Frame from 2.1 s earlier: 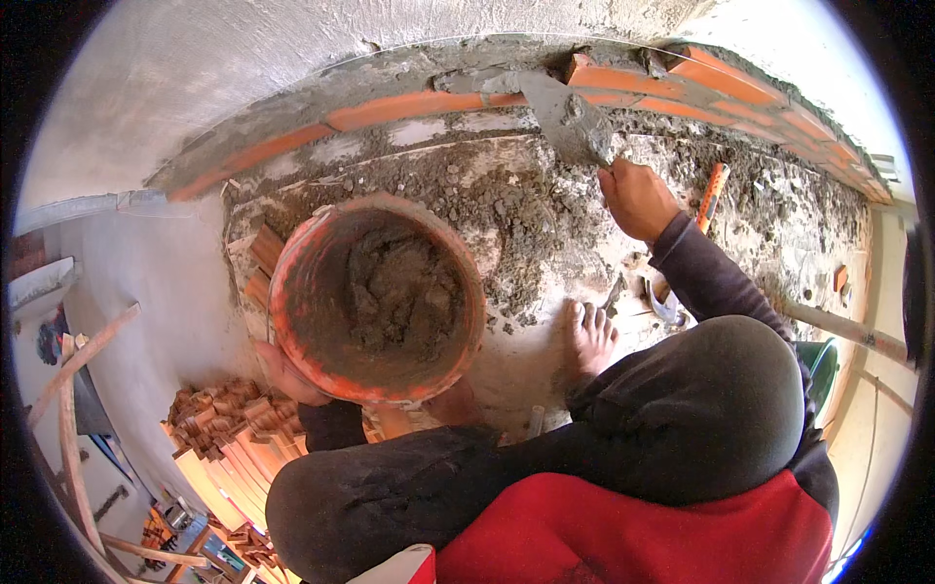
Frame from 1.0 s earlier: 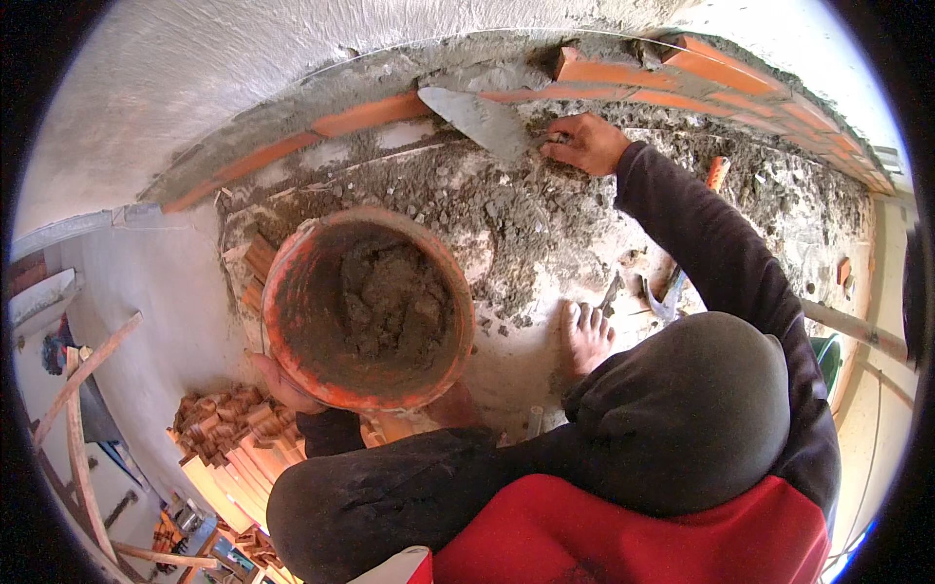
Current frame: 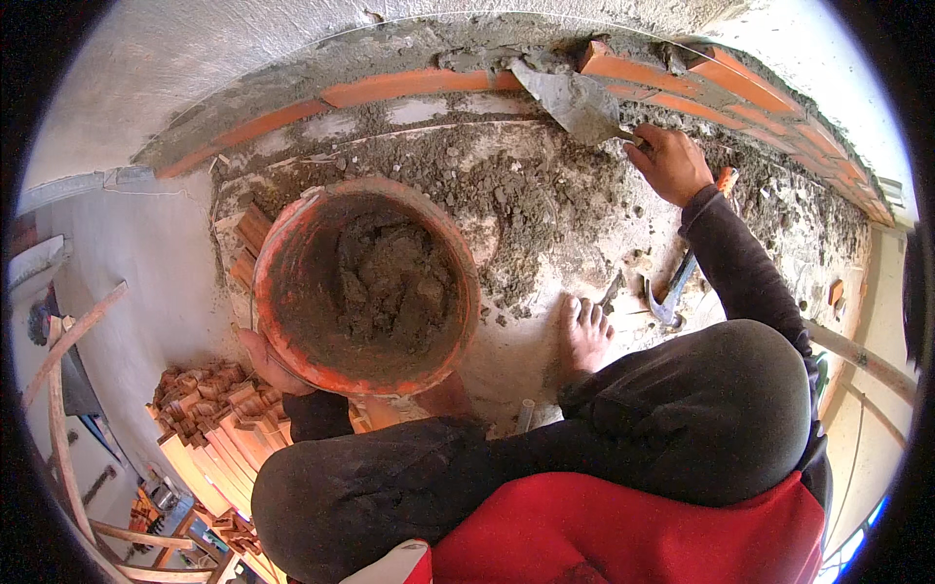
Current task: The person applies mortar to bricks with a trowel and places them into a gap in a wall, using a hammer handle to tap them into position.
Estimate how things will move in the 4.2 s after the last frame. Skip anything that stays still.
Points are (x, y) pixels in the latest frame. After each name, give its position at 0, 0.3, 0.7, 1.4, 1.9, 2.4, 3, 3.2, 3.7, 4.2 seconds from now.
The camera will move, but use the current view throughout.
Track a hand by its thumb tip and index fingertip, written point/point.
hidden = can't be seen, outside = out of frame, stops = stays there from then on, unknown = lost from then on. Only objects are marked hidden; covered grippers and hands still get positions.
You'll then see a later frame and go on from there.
steel trowel with wooden handle: (579, 107) (561, 107) (490, 160) (486, 242) (516, 251) (501, 296) (470, 96) (469, 93) (506, 86) (498, 98)
orange mortar bucket: (367, 288) (368, 286) (369, 290) (383, 284) (377, 304) (380, 287) stops
left hand: (235, 338)/(266, 281) (239, 333)/(272, 277) (240, 335)/(272, 281) (264, 274)/(315, 241) (284, 266)/(336, 281) (257, 336)/(294, 282) (266, 349)/(298, 294) (260, 348)/(294, 292) stops
right hand: (630, 150)/(636, 142) (618, 141)/(626, 133) (596, 173)/(601, 162) (575, 236)/(604, 212) (589, 253)/(604, 229) (608, 292)/(615, 275) (543, 103)/(559, 107) (538, 106)/(556, 113) (587, 131)/(603, 126) (578, 105)/(594, 110)

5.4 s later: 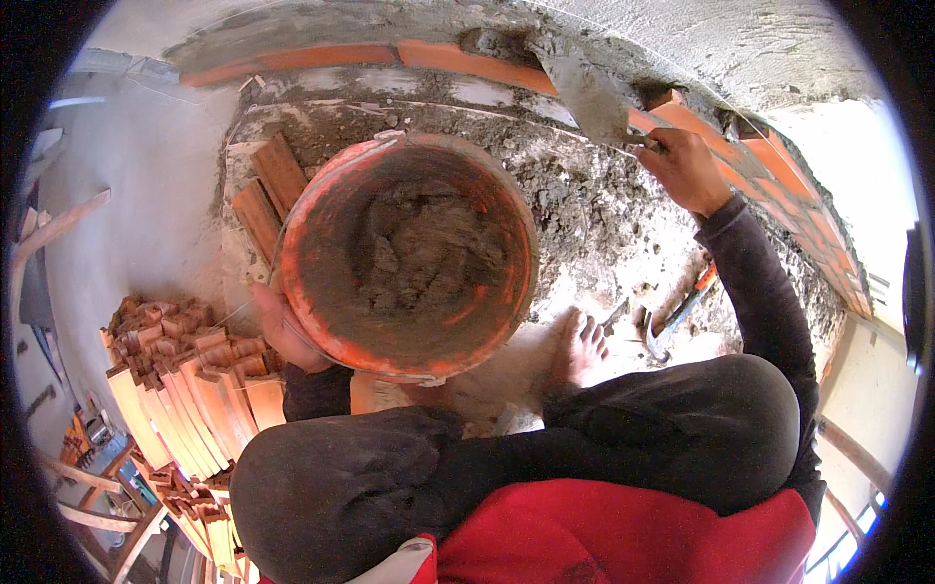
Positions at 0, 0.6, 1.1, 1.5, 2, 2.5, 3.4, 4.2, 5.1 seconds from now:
steel trowel with wooden handle: (590, 99) (498, 80) (488, 64) (540, 75) (561, 83) (443, 106) (540, 102) (567, 139) (583, 90)
right hand: (641, 151)/(654, 153) (568, 95)/(582, 107) (539, 85)/(566, 87) (606, 114)/(620, 120) (625, 130)/(629, 130) (496, 129)/(503, 135) (590, 139)/(590, 152) (637, 196)/(651, 191) (644, 141)/(655, 144)

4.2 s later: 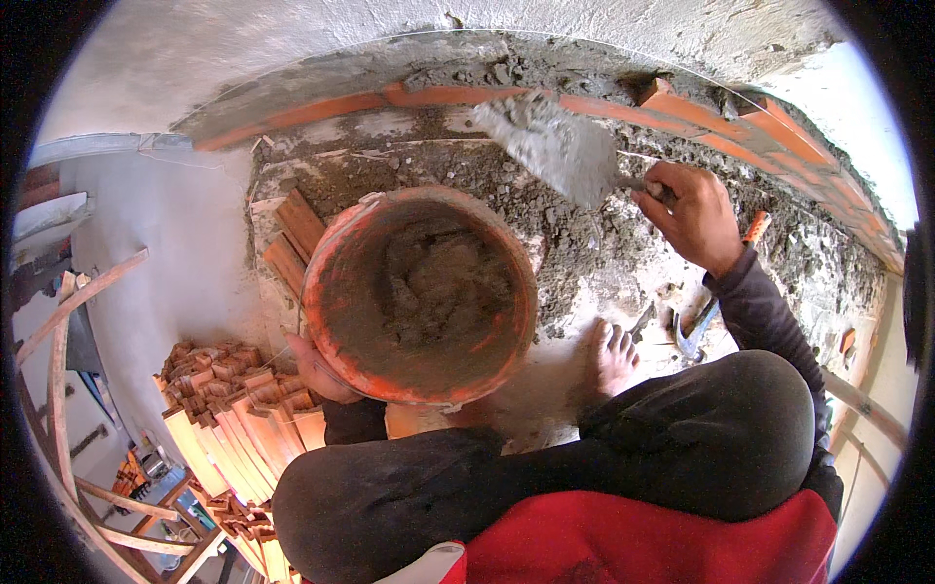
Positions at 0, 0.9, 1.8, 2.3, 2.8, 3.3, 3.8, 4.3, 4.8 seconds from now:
steel trowel with wooden handle: (562, 153) (574, 98) (503, 89) (481, 106) (579, 90) (621, 68) (489, 89) (422, 213) (451, 272)
long terracotta brick tile: hidden (387, 400) (387, 400) (387, 400) (387, 400) (387, 400) (387, 400) (400, 370) (296, 385)
short terracotta tile piece: (286, 264) (286, 264) (286, 264) (288, 269) (283, 275) (267, 303) (278, 301) (245, 332) (245, 332)
left hand: (286, 336)/(325, 290) (299, 327)/(331, 281) (306, 284)/(282, 292) (319, 262)/(287, 269) (326, 274)/(293, 278) (339, 251)/(330, 252) (344, 233)/(345, 238) (429, 380)/(390, 369) (289, 389)/(302, 349)
right hand: (642, 200)/(656, 192) (643, 139)/(656, 140) (561, 110)/(593, 108) (551, 157)/(561, 146) (635, 149)/(634, 130) (699, 144)/(705, 132) (631, 178)/(646, 167) (521, 216)/(513, 192) (520, 284)/(530, 271)

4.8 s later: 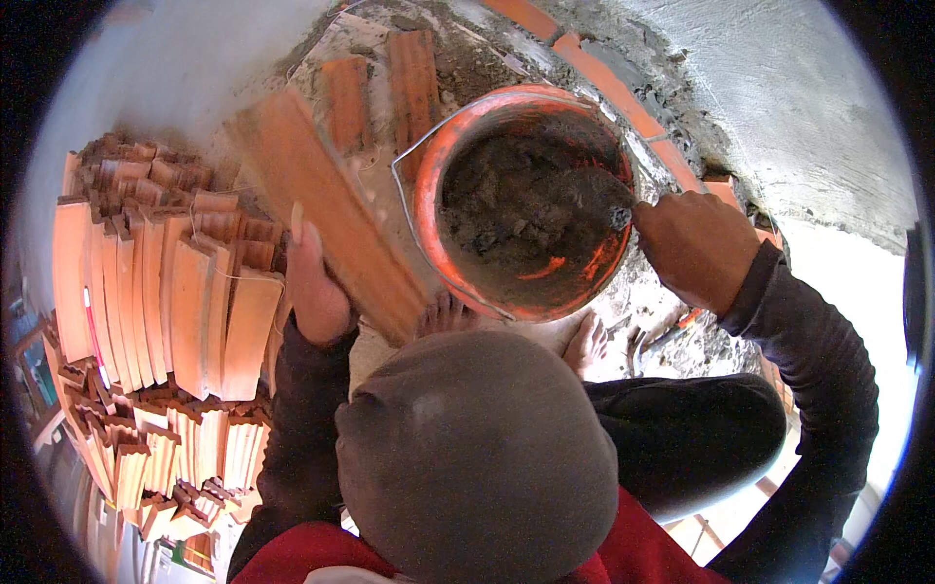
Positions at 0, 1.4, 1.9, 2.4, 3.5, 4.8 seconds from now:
steel trowel with wooden handle: (587, 197) (657, 88) (580, 117) (619, 177) (600, 205) (603, 195)
long terracotta brick tile: (330, 216) (578, 113) (525, 138) (373, 164) (290, 142) (367, 163)
left hand: (287, 223)/(319, 185) (437, 101)/(527, 49) (386, 102)/(497, 59) (254, 168)/(348, 101) (179, 185)/(230, 91) (250, 184)/(309, 99)
right hand: (658, 238)/(663, 233) (693, 331)/(710, 261) (729, 270)/(721, 277) (698, 230)/(700, 215) (693, 291)/(686, 287) (678, 239)/(679, 226)

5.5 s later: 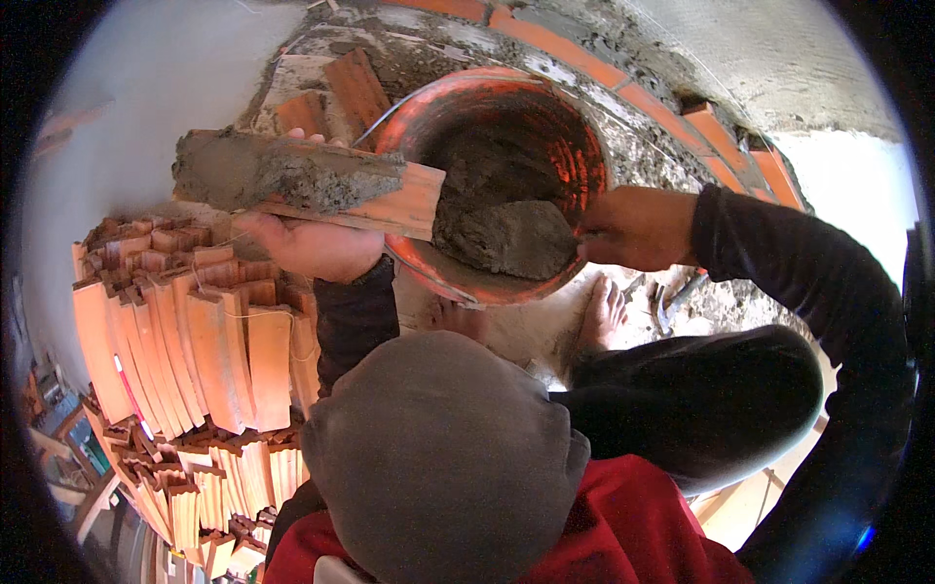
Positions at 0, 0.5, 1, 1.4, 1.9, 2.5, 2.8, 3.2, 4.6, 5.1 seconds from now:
steel trowel with wooden handle: (519, 238) (588, 103) (593, 112) (577, 119) (597, 130) (526, 142) (500, 108) (558, 132) (541, 10) (546, 141)
long terracotta brick tile: (310, 181) (265, 160) (336, 127) (346, 127) (373, 126) (377, 129) (404, 141) (318, 161) (405, 129) (378, 146)
left hand: (229, 223)/(260, 142) (183, 208)/(201, 137) (247, 169)/(271, 93) (261, 142)/(298, 79) (279, 131)/(327, 76) (288, 104)/(346, 45) (304, 103)/(377, 55) (238, 151)/(275, 106) (290, 102)/(358, 40) (288, 128)/(341, 76)
right hand: (590, 249)/(588, 246) (718, 245)/(703, 221) (672, 272)/(676, 238) (747, 234)/(752, 237) (751, 200)/(776, 221) (676, 163)/(708, 186) (643, 143)/(677, 187) (662, 153)/(678, 149) (680, 183)/(683, 144) (689, 171)/(705, 209)

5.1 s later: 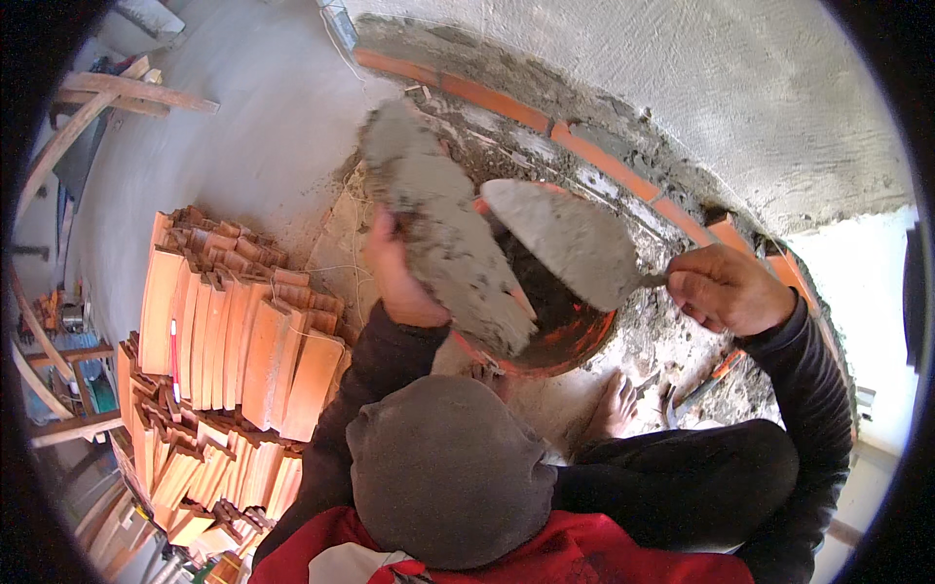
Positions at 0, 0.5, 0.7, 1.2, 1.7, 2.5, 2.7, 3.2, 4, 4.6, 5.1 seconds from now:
steel trowel with wooden handle: (573, 245) (570, 285) (598, 285) (696, 285) (786, 370) (788, 416) (802, 400) stops
orange mortar bucket: (538, 285) (538, 285) (538, 285) (578, 286) (752, 363) (760, 422) stops
long terracotta brick tile: (446, 231) (313, 250) (311, 245) (290, 222) (362, 104) (594, 144) (615, 197) (646, 190) (649, 182) stops
left hand: (384, 201)/(427, 171) (261, 243)/(283, 191) (263, 245)/(284, 196) (256, 215)/(274, 176) (339, 95)/(372, 69) (577, 109)/(615, 113) (592, 160)/(615, 153) (621, 164)/(630, 154) (631, 164)/(616, 159) (636, 157)/(615, 159) (637, 160)/(580, 135)
right hand: (674, 272)/(689, 303) (622, 258)/(629, 241) (479, 242)/(463, 205) (605, 265)/(599, 274) (868, 374)/(858, 390) (803, 422)/(810, 420) (735, 339)/(743, 315) (681, 239)/(673, 228) (696, 221)/(681, 218) stops

